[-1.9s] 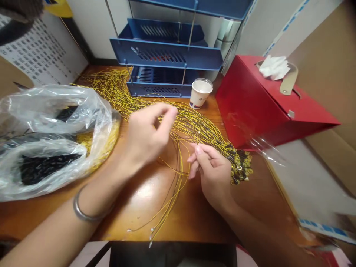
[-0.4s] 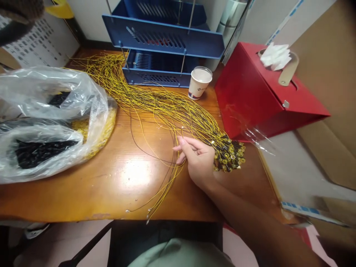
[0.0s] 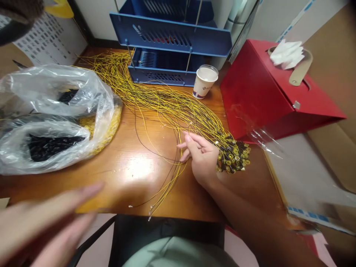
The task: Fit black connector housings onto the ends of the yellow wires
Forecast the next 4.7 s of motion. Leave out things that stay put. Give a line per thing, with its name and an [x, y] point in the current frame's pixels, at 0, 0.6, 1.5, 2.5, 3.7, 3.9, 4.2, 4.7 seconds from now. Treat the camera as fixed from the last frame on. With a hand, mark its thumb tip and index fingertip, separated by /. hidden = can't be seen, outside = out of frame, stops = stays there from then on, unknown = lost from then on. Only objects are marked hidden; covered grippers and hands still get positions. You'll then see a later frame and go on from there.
yellow and black wire pair: [161, 156] [163, 159] [161, 157] [161, 157] [181, 156] [183, 154] [188, 142] [199, 147]
right hand: [187, 136]/[182, 133] [192, 132]/[188, 133] [184, 134]/[183, 135] [190, 129]/[189, 132] [201, 123]/[197, 129] [206, 121]/[201, 127] [212, 102]/[207, 108] [212, 107]/[208, 112]

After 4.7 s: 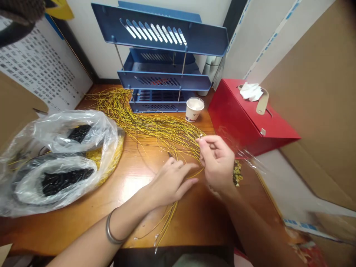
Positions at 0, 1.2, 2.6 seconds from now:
yellow and black wire pair: [195, 174] [179, 156] [185, 158]
left hand: [197, 180]/[196, 171] [178, 159]/[179, 164] [182, 161]/[180, 164]
right hand: [200, 140]/[199, 142] [181, 162]/[179, 147] [190, 151]/[187, 149]

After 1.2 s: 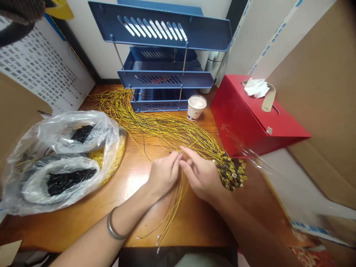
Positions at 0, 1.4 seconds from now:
right hand: [182, 162]/[181, 147] [192, 151]/[189, 149]

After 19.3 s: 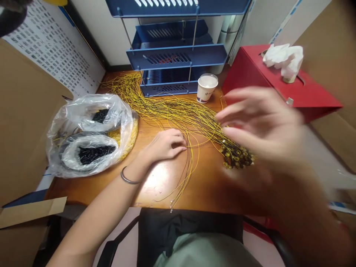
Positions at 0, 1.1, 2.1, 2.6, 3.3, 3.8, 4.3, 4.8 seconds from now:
yellow and black wire pair: [189, 159] [181, 180] [179, 166] [183, 195] [178, 206] [173, 187] [168, 160] [164, 173]
left hand: [186, 148]/[185, 148] [192, 148]/[190, 153] [172, 131]/[193, 142] [188, 134]/[187, 145] [194, 150]/[189, 159] [189, 145]/[185, 150] [168, 131]/[164, 133] [173, 128]/[174, 131]
right hand: [219, 126]/[221, 109] [177, 159]/[173, 166] [183, 146]/[182, 157] [179, 152]/[180, 162] [195, 135]/[194, 137] [216, 124]/[215, 128] [220, 125]/[222, 132] [210, 128]/[209, 133]

